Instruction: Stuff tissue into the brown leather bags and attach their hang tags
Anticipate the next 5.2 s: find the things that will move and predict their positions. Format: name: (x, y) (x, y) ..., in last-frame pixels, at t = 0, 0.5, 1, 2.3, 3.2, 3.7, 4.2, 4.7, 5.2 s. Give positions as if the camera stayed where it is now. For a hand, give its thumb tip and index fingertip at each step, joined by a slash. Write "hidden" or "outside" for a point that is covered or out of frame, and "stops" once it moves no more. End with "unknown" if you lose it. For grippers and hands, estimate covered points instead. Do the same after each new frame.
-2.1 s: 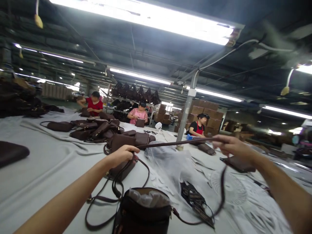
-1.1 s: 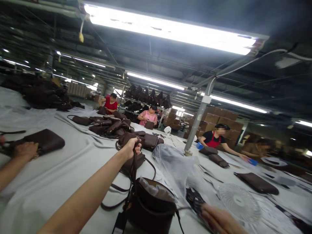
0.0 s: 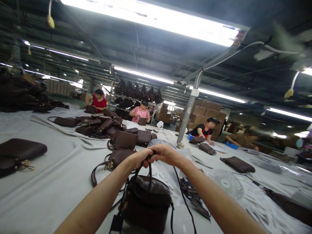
brown leather bag with strap and hang tag: (146, 205) (147, 205) (147, 203) (147, 202) (155, 195) (157, 196) (148, 205) (141, 207) (147, 208)
white paper strip: hidden hidden hidden hidden hidden (179, 184) (172, 202) (155, 192) (154, 175)
left hand: (156, 154)/(154, 156) (154, 157)/(157, 163) (152, 159)/(146, 161) (157, 173)/(154, 167) (154, 167)/(146, 168) (154, 166)/(144, 168) (151, 166)/(147, 166) (154, 165)/(155, 156) (153, 160)/(155, 166)
right hand: (152, 159)/(146, 153) (156, 155)/(152, 155) (163, 148)/(163, 152) (155, 162)/(154, 153) (185, 204)/(182, 206) (180, 191)/(178, 191) (162, 183)/(164, 190) (154, 166)/(150, 169) (148, 171)/(149, 172)

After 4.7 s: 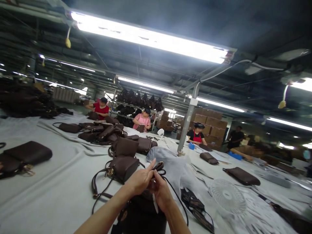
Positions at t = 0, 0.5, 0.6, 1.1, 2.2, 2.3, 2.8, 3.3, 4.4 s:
brown leather bag with strap and hang tag: (140, 213) (146, 215) (147, 215) (150, 213) (149, 213) (150, 213) (149, 212) (149, 209) (152, 204)
white paper strip: (155, 198) (154, 182) (157, 183) (158, 182) (158, 180) (158, 180) (157, 183) (158, 168) (159, 178)
left hand: (154, 171)/(155, 162) (153, 167)/(155, 173) (154, 168)/(155, 176) (153, 174)/(157, 178) (153, 180)/(155, 179) (153, 179)/(155, 178) (153, 178)/(154, 179) (159, 183)/(157, 175) (156, 209)/(162, 207)
right hand: (154, 172)/(150, 176) (148, 178)/(149, 178) (152, 181)/(152, 180) (161, 181)/(157, 178) (156, 176)/(157, 175) (156, 176)/(156, 173) (156, 175)/(155, 177) (158, 157)/(158, 155) (159, 180)/(163, 186)

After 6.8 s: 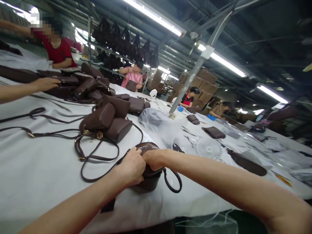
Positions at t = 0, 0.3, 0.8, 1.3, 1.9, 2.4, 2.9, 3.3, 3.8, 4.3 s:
brown leather bag with strap and hang tag: (146, 172) (148, 171) (150, 177) (149, 172) (155, 177) (158, 181) (156, 183) (146, 182) (135, 177) (140, 186)
left hand: (143, 179)/(138, 174) (156, 171)/(154, 172) (146, 151)/(143, 154) (137, 150)/(141, 148) (159, 168)/(166, 163) (159, 172)/(169, 164) (163, 174)/(159, 177) (156, 176)/(153, 179) (156, 175)/(155, 175) (148, 162)/(144, 159)
right hand: (151, 168)/(144, 169) (173, 176)/(173, 169) (160, 159)/(151, 147) (163, 174)/(161, 154) (165, 168)/(163, 159) (168, 168)/(165, 166) (167, 176)/(168, 167) (164, 180)/(160, 177) (141, 177)/(147, 171) (149, 176)/(151, 174)

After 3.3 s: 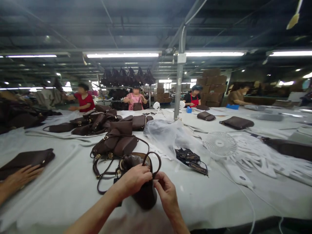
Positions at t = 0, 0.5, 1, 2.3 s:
brown leather bag with strap and hang tag: (140, 185) (134, 182) (135, 189) (159, 184)
left hand: (150, 178)/(148, 182) (148, 177)/(149, 178) (138, 166)/(134, 164) (142, 192)/(143, 168)
right hand: (154, 180)/(153, 179) (138, 182)/(145, 177) (143, 179)/(146, 178) (175, 178)/(175, 170)

